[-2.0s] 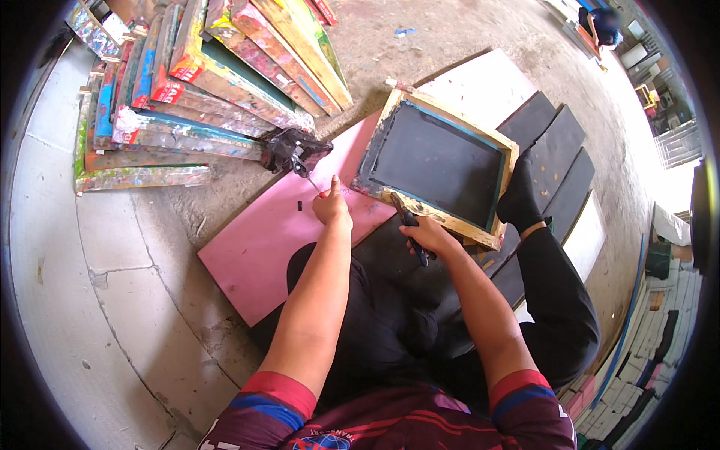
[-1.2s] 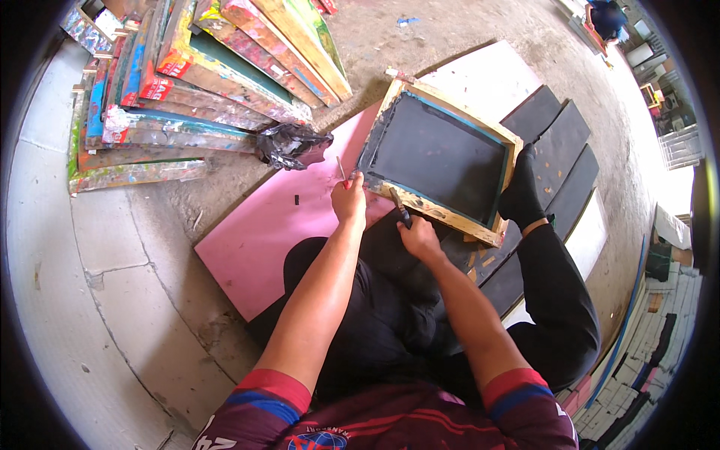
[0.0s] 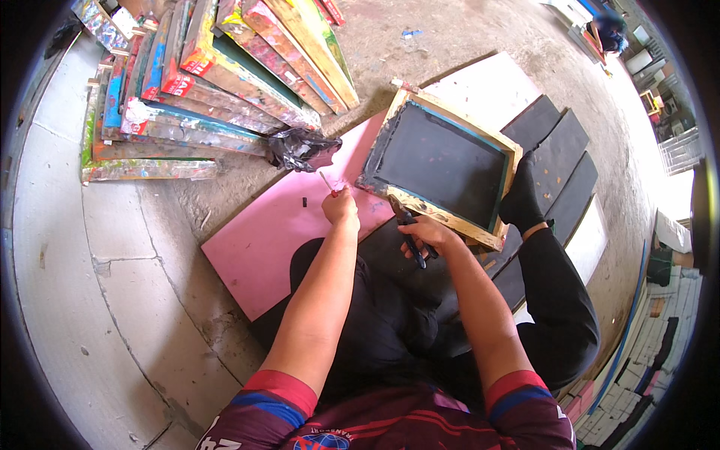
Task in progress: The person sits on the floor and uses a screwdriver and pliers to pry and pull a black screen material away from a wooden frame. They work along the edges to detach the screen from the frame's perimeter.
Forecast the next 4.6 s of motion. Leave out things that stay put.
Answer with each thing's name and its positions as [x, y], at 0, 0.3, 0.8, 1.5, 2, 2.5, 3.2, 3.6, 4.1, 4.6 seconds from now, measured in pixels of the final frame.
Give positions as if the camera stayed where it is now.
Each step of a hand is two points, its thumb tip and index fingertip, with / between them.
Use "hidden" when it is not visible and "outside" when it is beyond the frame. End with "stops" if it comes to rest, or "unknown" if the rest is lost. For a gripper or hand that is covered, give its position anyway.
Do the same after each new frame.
pliers with blue-black handles: [408, 228] [414, 226] [392, 227] [394, 231] [387, 231] [388, 224] [390, 228] [390, 230] [385, 230] [383, 228]
red-handled screwdriver: [333, 192] [336, 190] [335, 191] [338, 189] [358, 190] [328, 190] [332, 190] [362, 189] [343, 188] [330, 189]
left hand: [346, 184]/[348, 193] [350, 183]/[348, 191] [348, 186]/[348, 195] [350, 181]/[350, 193] [373, 188]/[370, 198] [340, 179]/[342, 192] [342, 177]/[345, 191] [376, 188]/[375, 194] [356, 182]/[357, 192] [341, 181]/[343, 190]
right hand: [400, 227]/[404, 229] [405, 224]/[412, 229] [380, 227]/[385, 233] [387, 236]/[382, 233] [383, 237]/[379, 235] [381, 222]/[380, 227] [382, 233]/[380, 232] [385, 242]/[379, 236] [379, 235]/[377, 234] [372, 227]/[373, 232]

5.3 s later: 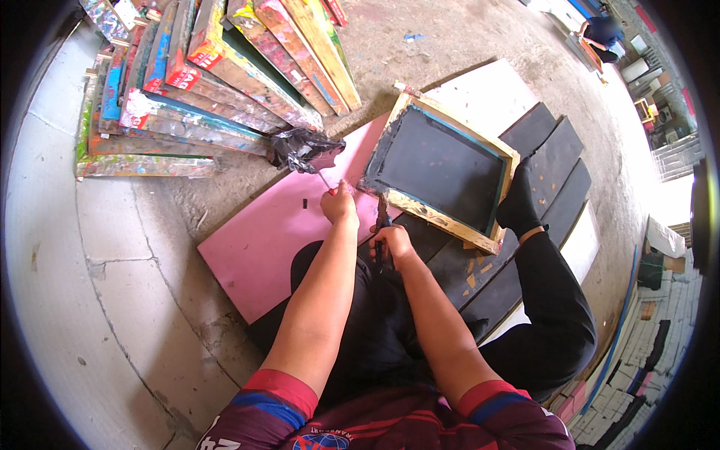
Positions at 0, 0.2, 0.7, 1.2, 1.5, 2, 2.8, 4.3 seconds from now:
pliers with blue-black handles: [382, 229] [387, 232] [389, 230] [405, 227] [401, 229] [391, 217] [380, 236] [406, 237]
red-handled screwdriver: [331, 190] [356, 192] [345, 189] [342, 191] [337, 193] [329, 191] [322, 192] [403, 215]
left hand: [342, 179]/[342, 191] [370, 187]/[366, 196] [359, 186]/[359, 198] [351, 186]/[352, 198] [344, 188]/[343, 198] [338, 185]/[336, 197] [338, 177]/[337, 196] [407, 221]/[411, 222]
right hand: [377, 235]/[372, 230] [382, 239]/[374, 232] [386, 230]/[381, 228] [401, 219]/[395, 227] [392, 227]/[394, 233] [390, 222]/[393, 218] [373, 245]/[379, 240] [453, 238]/[465, 222]

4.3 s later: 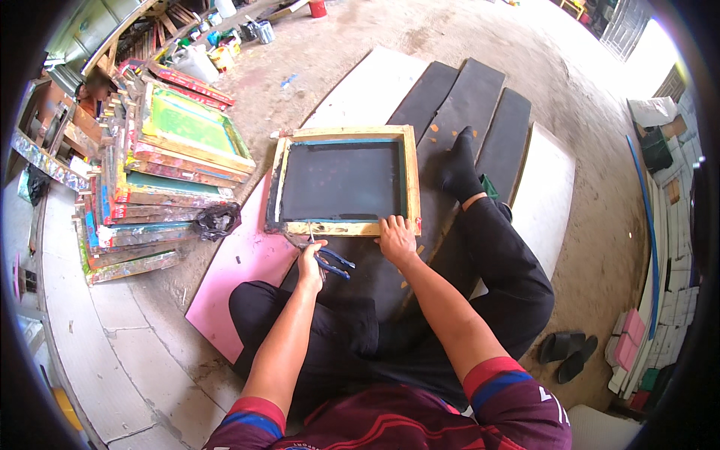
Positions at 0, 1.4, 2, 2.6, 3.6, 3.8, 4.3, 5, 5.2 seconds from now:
wooden frame with black screen: [342, 181] [354, 192] [364, 198] [361, 202] stops
pliers with blue-black handles: [323, 256] [301, 256] [327, 254] [322, 260] [309, 275] [287, 257] [286, 248] stops
red-handled screwdriver: [312, 240] [293, 248] [317, 242] [322, 251] [359, 252] [354, 246] [322, 247] [311, 231] [310, 244]
left hand: [317, 243]/[324, 242] [298, 246]/[305, 247] [321, 242]/[331, 245] [326, 255]/[333, 254] [311, 265]/[323, 256] [296, 252]/[297, 253] [293, 250]/[290, 239] stops
right hand: [378, 239]/[382, 219] [396, 254]/[401, 236] [399, 264]/[404, 248] [371, 261]/[379, 249] [360, 249]/[355, 258] [352, 248]/[354, 261] [320, 254]/[321, 238] [316, 246]/[312, 232] [315, 255]/[311, 241]

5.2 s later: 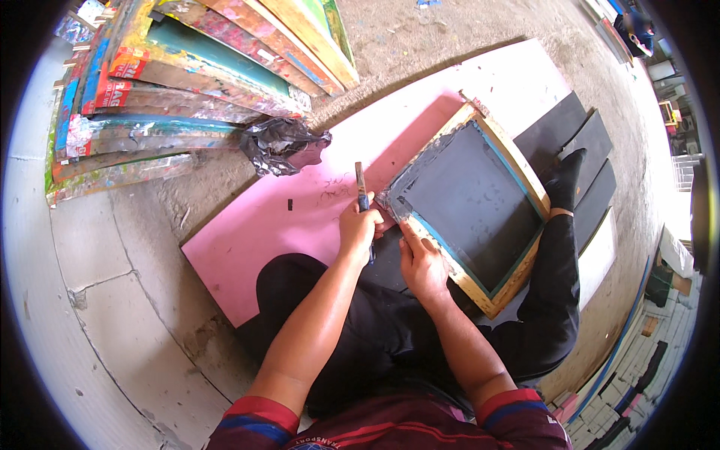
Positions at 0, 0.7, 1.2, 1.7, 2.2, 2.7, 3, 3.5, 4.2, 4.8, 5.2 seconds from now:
red-handled screwdriver: [403, 227] [412, 208] [412, 207] [416, 207] [410, 202] [409, 201] [409, 198] [410, 198] [411, 206] stops
left hand: [378, 216]/[371, 193] [379, 218]/[373, 195] [379, 219]/[379, 203] [378, 220]/[380, 211] [379, 220]/[384, 208] [381, 221]/[385, 209] [379, 218]/[379, 209] [378, 218]/[378, 206] [377, 218]/[377, 204] [379, 218]/[377, 211] [378, 216]/[378, 202]
right hand: [404, 243]/[405, 224] [415, 225]/[418, 206] [415, 223]/[416, 203] [423, 216]/[428, 217] [416, 218]/[416, 201] [408, 218]/[408, 203] [411, 213]/[413, 197] [413, 205]/[408, 196] [415, 219]/[414, 205] [412, 219]/[413, 206] [413, 216]/[415, 200]

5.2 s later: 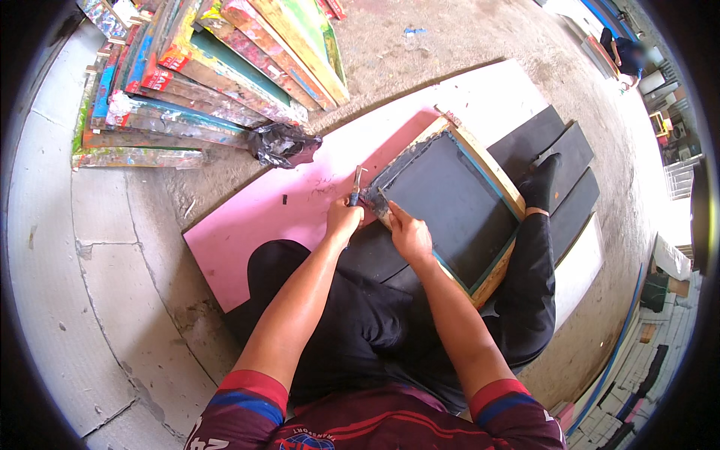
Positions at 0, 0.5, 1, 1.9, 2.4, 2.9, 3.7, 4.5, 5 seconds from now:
red-handled screwdriver: [389, 204] [389, 205] [402, 193] [397, 188] [401, 191] [397, 197] stops
left hand: [361, 213]/[362, 203] [358, 214]/[355, 192] [359, 214]/[358, 192] [360, 215]/[356, 191] [359, 215]/[357, 190] [358, 215]/[356, 190] [359, 215]/[356, 190] [358, 213]/[356, 188] [359, 214]/[360, 197]
right hand: [393, 213]/[394, 200] [393, 209]/[388, 201] [402, 199]/[403, 187] [399, 201]/[403, 189] [406, 200]/[404, 189] [401, 210]/[400, 198] stops

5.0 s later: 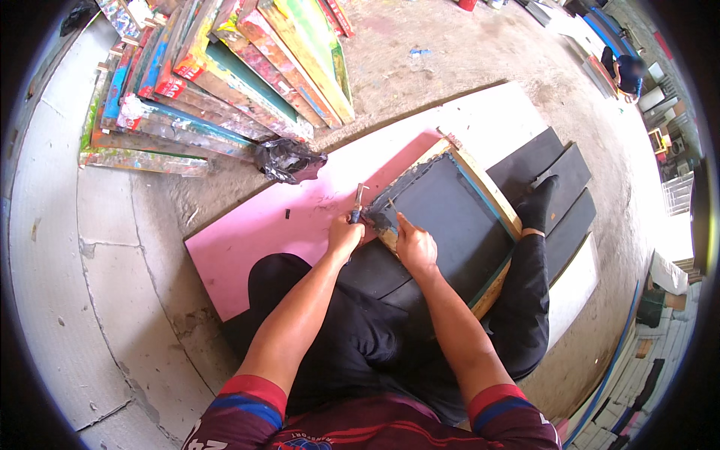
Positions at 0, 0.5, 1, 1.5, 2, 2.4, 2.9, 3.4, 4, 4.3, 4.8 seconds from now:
pliers with blue-black handles: [354, 217] [355, 215] [354, 215] [351, 215] [354, 214] [354, 215] [355, 214] [354, 214] [348, 212] [333, 214] [323, 215]
red-handled screwdriver: [398, 215] [398, 213] [399, 212] [396, 219] [405, 198] [405, 197] [405, 199] [407, 204] [393, 206] [355, 212] [395, 207]
left hand: [360, 231]/[362, 214] [362, 231]/[359, 207] [361, 230]/[359, 207] [358, 232]/[358, 208] [357, 231]/[357, 208] [361, 229]/[358, 223] [359, 227]/[357, 224] [358, 230]/[357, 208] [354, 215]/[348, 212] [341, 201]/[342, 202] [338, 203]/[332, 208]
right hand: [400, 228]/[401, 219] [400, 223]/[402, 211] [404, 220]/[404, 208] [400, 219]/[393, 220] [411, 210]/[409, 197] [406, 206]/[404, 193] [407, 206]/[407, 192] [411, 214]/[409, 201] [400, 220]/[396, 206] [367, 229]/[360, 211] [398, 219]/[396, 206]

